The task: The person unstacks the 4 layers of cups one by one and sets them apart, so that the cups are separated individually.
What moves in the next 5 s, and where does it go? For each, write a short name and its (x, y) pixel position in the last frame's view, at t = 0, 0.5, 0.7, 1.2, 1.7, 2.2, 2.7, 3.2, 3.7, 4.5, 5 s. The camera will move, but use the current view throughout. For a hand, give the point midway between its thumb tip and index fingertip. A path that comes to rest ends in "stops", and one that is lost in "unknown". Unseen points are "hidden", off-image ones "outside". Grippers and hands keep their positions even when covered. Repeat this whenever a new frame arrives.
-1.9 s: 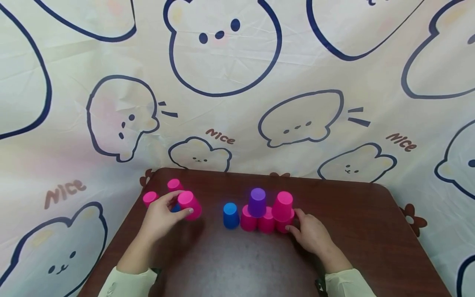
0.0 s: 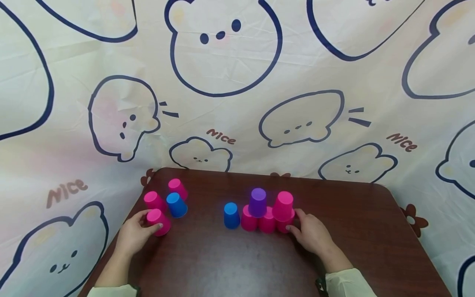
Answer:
purple plastic cup: (258, 202) (258, 202) (258, 202) (258, 202) (258, 202) (258, 202) (257, 201) (257, 202) (249, 200) (216, 191) (203, 191)
left hand: (150, 218) (150, 218) (150, 213) (167, 200) (205, 193) (240, 195) (254, 198) (254, 198) (246, 196) (211, 187) (197, 187)

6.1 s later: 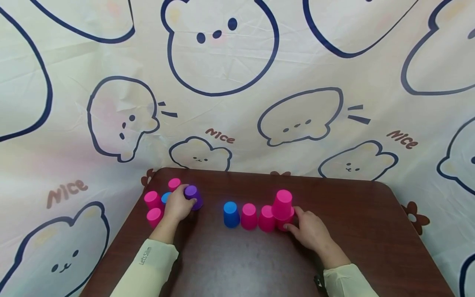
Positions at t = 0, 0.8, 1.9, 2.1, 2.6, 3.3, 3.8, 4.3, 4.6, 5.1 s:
pink plastic cup: (282, 204) (282, 204) (284, 203) (284, 204) (270, 200) (229, 199) (199, 209) (188, 218) stops
left hand: (187, 192) (212, 180) (279, 198) (279, 199) (264, 194) (220, 193) (190, 204) (179, 213) (176, 213) (180, 202)

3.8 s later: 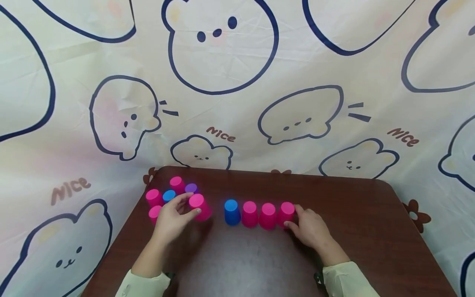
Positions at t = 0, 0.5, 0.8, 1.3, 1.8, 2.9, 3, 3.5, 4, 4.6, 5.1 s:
pink plastic cup: (200, 206) (188, 215) stops
blue plastic cup: (232, 212) (232, 212) (232, 212) (232, 212) (232, 212) (231, 212) (229, 214) (207, 228) (188, 236) (174, 235) (172, 234)
left hand: (191, 201) (180, 210) (177, 211) (181, 200) (222, 197) (232, 203) (229, 204) (206, 216) (185, 222) (171, 224) (169, 221)

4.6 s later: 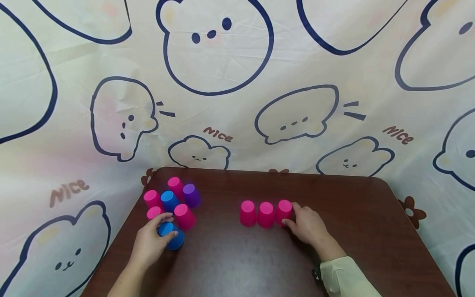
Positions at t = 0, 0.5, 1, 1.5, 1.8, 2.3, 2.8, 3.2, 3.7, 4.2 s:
pink plastic cup: (248, 213) (248, 213) (248, 213) (248, 213) (248, 213) (248, 212) (233, 206) (214, 200) (202, 199) (201, 199)
left hand: (169, 224) (167, 222) (192, 211) (232, 205) (245, 204) (248, 207) (231, 200) (211, 194) (198, 193) (196, 192)

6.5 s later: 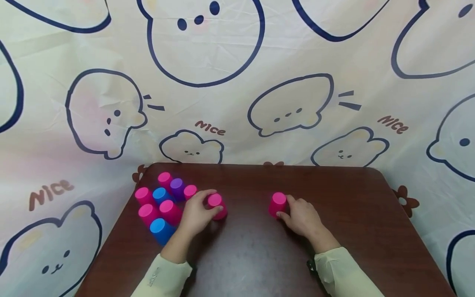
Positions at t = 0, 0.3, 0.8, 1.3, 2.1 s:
pink plastic cup: (217, 205) (198, 211) (193, 212) stops
pink plastic cup: (278, 205) (278, 205) (277, 203) (271, 203) (193, 239)
left hand: (214, 200) (195, 204) (188, 206) (185, 207) (181, 206)
right hand: (277, 207) (276, 207) (273, 204) (267, 205) (190, 242)

